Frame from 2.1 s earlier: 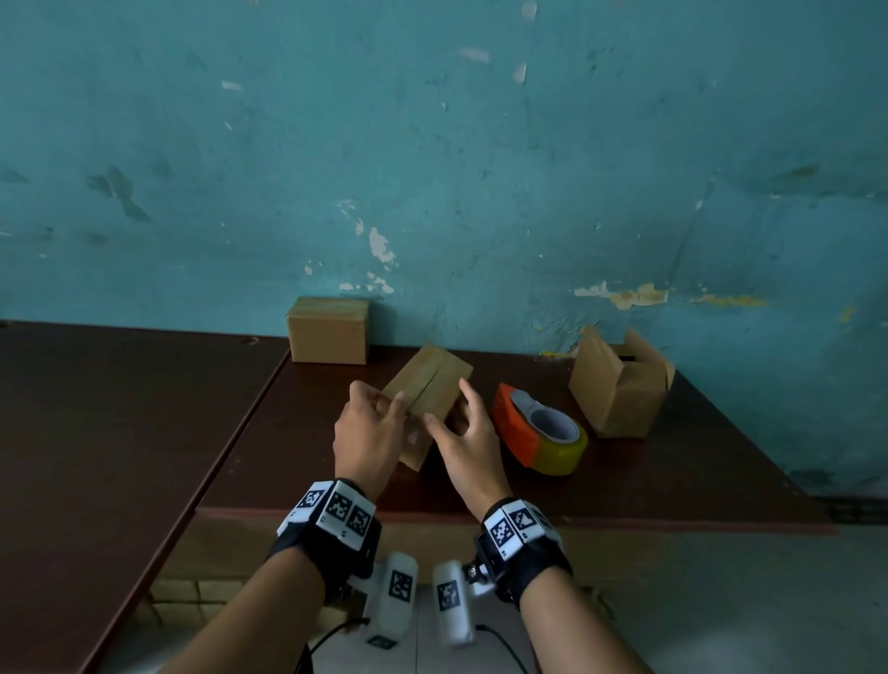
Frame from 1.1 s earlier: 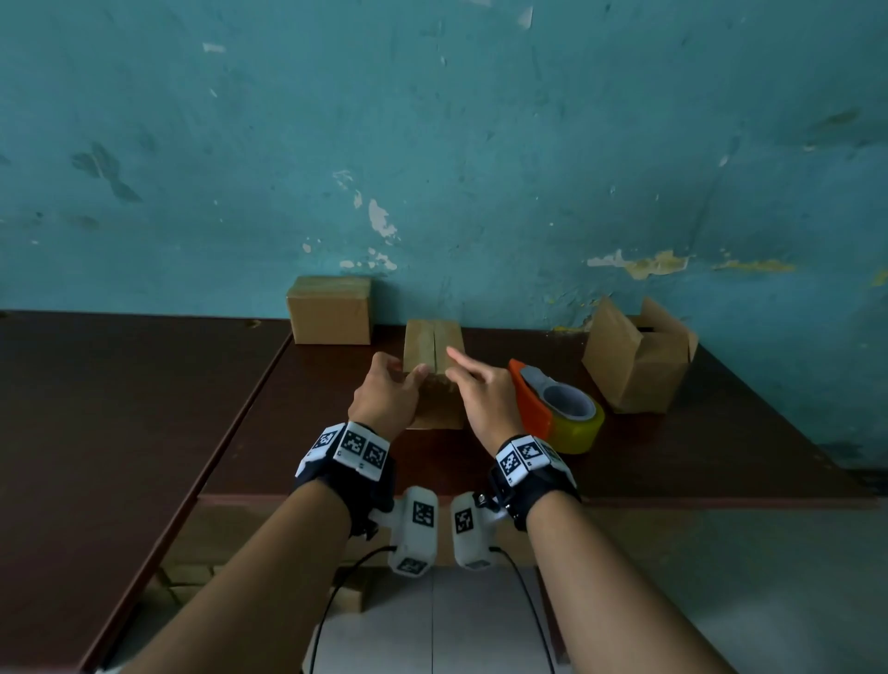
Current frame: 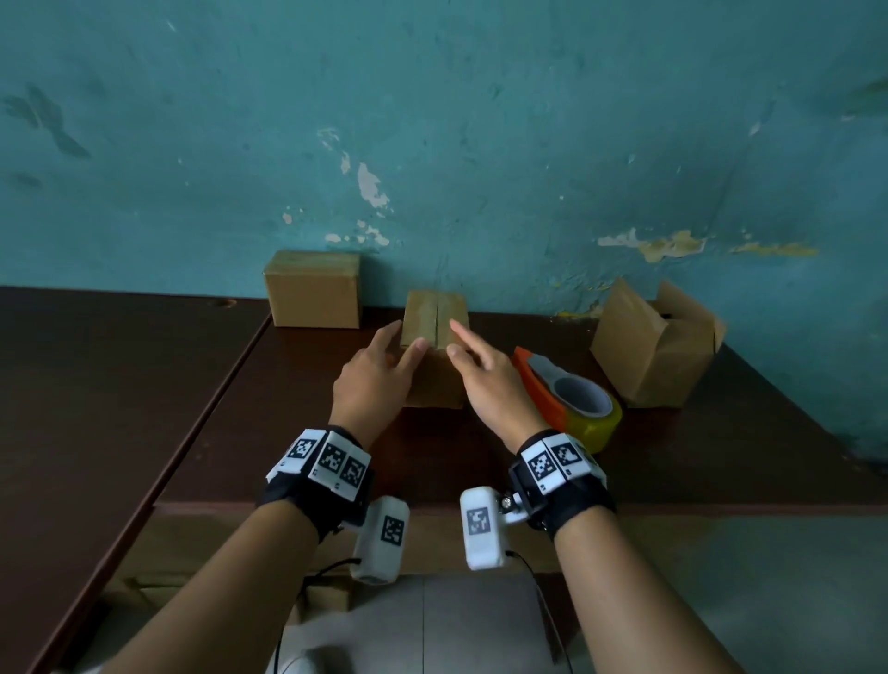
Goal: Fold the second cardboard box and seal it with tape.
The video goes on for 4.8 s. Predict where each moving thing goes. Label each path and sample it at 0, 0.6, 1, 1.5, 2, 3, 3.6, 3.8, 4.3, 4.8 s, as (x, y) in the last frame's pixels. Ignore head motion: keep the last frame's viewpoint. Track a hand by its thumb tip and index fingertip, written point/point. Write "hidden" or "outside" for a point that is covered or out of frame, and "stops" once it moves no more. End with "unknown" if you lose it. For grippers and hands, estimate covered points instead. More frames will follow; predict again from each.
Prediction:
orange tape dispenser with tape roll: (568, 399) (546, 395) (545, 394) (545, 338) (510, 348) (510, 359) (545, 362) (552, 360) (546, 352) (543, 362)
left hand: (421, 335)/(399, 318) (436, 356)/(417, 319) (452, 353)/(424, 310) (421, 302)/(416, 288) (439, 286)/(454, 289) (439, 321)/(417, 272) (390, 310)/(368, 274) (380, 312)/(359, 277) (385, 310)/(361, 283) (388, 321)/(366, 300)
right hand: (451, 341)/(451, 316) (509, 366)/(559, 353) (527, 390)/(565, 360) (567, 295)/(565, 317) (542, 281)/(520, 328) (528, 292)/(533, 344) (565, 297)/(571, 345) (563, 295)/(581, 344) (547, 293)/(572, 330) (540, 306)/(557, 343)

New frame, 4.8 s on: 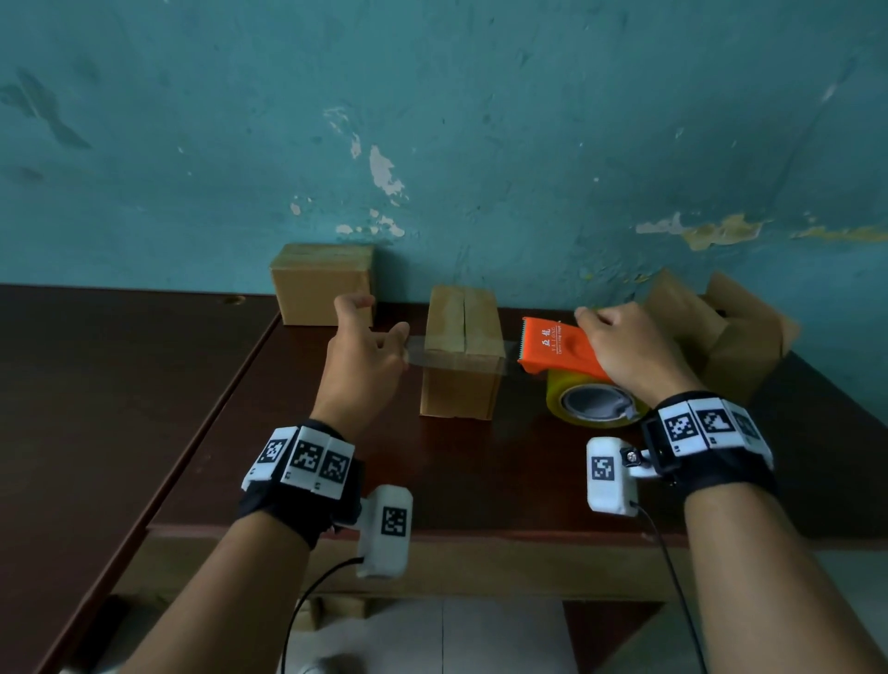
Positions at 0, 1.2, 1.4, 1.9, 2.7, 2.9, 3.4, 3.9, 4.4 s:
small closed cardboard box: (462, 352) (462, 352) (462, 352) (454, 351) (437, 352) stops
orange tape dispenser with tape roll: (580, 370) (576, 373) (576, 374) (563, 376) (542, 380) (553, 386) (576, 394) (545, 403) (531, 405)
left hand: (401, 323)/(377, 298) (447, 332)/(365, 341) (450, 338)/(421, 286) (488, 385)/(475, 348) (464, 377)/(442, 343) (463, 372)/(440, 346) (465, 379)/(442, 341) (458, 381)/(443, 342) (455, 366)/(446, 338)
right hand: (575, 304)/(594, 347) (576, 305)/(593, 354) (574, 305)/(589, 354) (563, 311)/(583, 351) (539, 313)/(565, 356) (541, 316)/(573, 357) (528, 338)/(569, 377) (481, 359)/(552, 372) (472, 360)/(538, 369)

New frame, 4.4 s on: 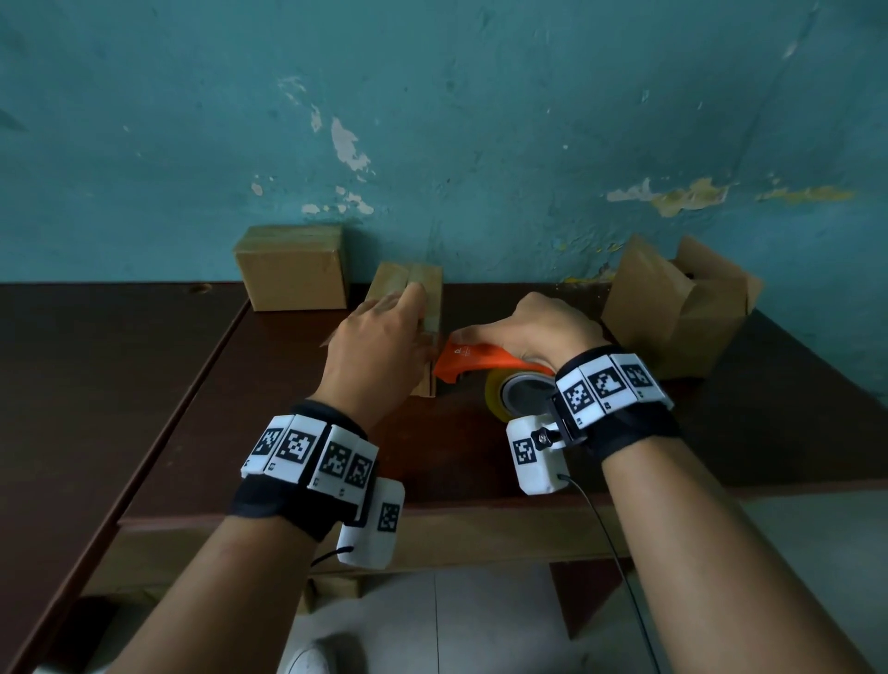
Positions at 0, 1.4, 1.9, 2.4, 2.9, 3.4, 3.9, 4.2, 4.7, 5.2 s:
orange tape dispenser with tape roll: (506, 375) (505, 333) (495, 351) (510, 358) stops
left hand: (430, 341)/(419, 313) (452, 346)/(417, 318) (454, 343)/(417, 319) (440, 354)/(415, 327) (412, 336)/(421, 311) (391, 305)/(362, 332) (389, 316)/(375, 332) (374, 305)/(373, 329) (360, 315)/(366, 334) (353, 342)/(366, 328)
right hand: (446, 333)/(513, 340) (502, 333)/(535, 293) (493, 318)/(522, 295) (454, 331)/(464, 311) (453, 318)/(460, 311) (435, 307)/(456, 325) (447, 311)/(457, 316) (457, 311)/(453, 333) (457, 315)/(456, 327) (467, 346)/(449, 326)

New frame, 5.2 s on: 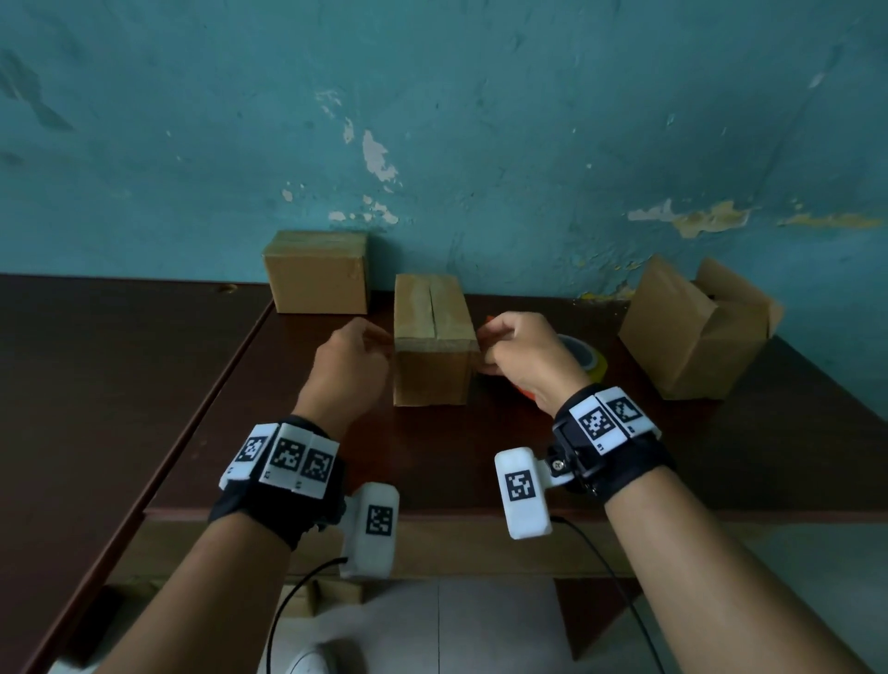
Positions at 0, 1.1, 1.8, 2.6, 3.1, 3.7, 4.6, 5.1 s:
left hand: (376, 348)/(389, 334) (406, 357)/(407, 311) (416, 351)/(406, 311) (414, 355)/(408, 315) (398, 363)/(404, 315) (420, 323)/(409, 316) (421, 355)/(404, 314) (423, 345)/(403, 311)
right hand: (487, 357)/(470, 336) (476, 360)/(463, 311) (454, 360)/(459, 308) (463, 364)/(462, 314) (475, 365)/(466, 315) (466, 325)/(463, 312) (464, 369)/(461, 315) (459, 348)/(460, 311)

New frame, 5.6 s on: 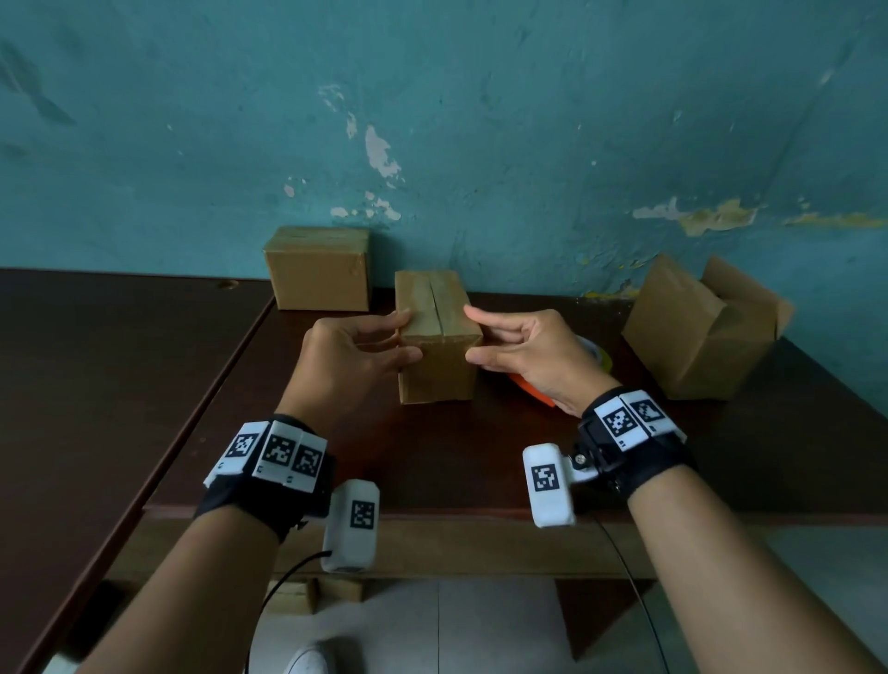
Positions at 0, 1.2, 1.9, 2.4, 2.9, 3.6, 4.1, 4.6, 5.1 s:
small closed cardboard box: (437, 338) (433, 336) (420, 334) (419, 338) (417, 338) (432, 337) stops
orange tape dispenser with tape roll: (554, 370) (554, 370) (554, 370) (554, 370) (554, 370) (554, 370) (533, 358) (541, 335) (529, 295)
left hand: (416, 353)/(405, 315) (410, 334)/(407, 316) (376, 313)/(404, 294) (349, 300)/(373, 284) (358, 321)/(374, 321) (420, 344)/(420, 317) (417, 342)/(419, 317) (409, 308)/(408, 296) (400, 282)/(409, 288)
right hand: (467, 363)/(463, 310) (467, 337)/(464, 304) (420, 347)/(444, 310) (465, 333)/(453, 303) (460, 319)/(464, 290) (495, 306)/(485, 298) (505, 353)/(546, 335) (546, 323)/(559, 337) (552, 227)/(575, 296)

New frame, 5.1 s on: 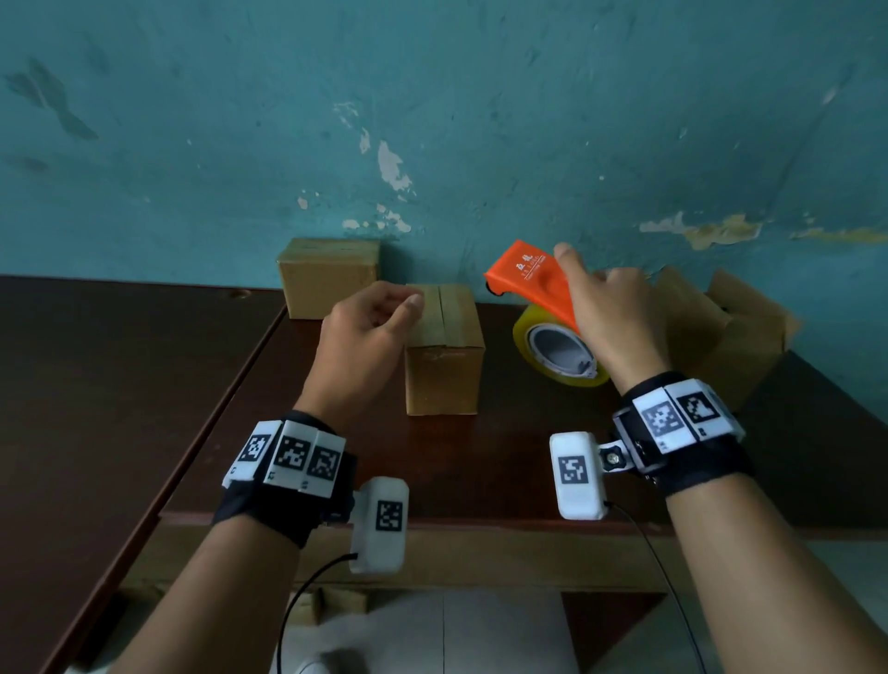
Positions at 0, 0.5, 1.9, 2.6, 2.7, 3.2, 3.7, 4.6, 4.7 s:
orange tape dispenser with tape roll: (549, 311) (526, 310) (521, 341) (563, 344) (571, 341) (586, 341) (572, 348) (564, 360) (564, 360)
left hand: (414, 294)/(422, 300) (405, 252)/(435, 266) (429, 289)/(401, 267) (402, 291)/(374, 271) (400, 288)/(374, 269) (380, 297)/(353, 278) (377, 308)/(354, 291) (382, 320)/(366, 313) (388, 316)/(371, 315)
right hand: (563, 242)/(585, 310) (506, 232)/(569, 297) (485, 271)/(543, 324) (523, 278)/(576, 329) (529, 275)/(588, 323) (550, 282)/(597, 329) (540, 287)/(574, 334) (538, 304)/(566, 351) (539, 304)/(566, 349)

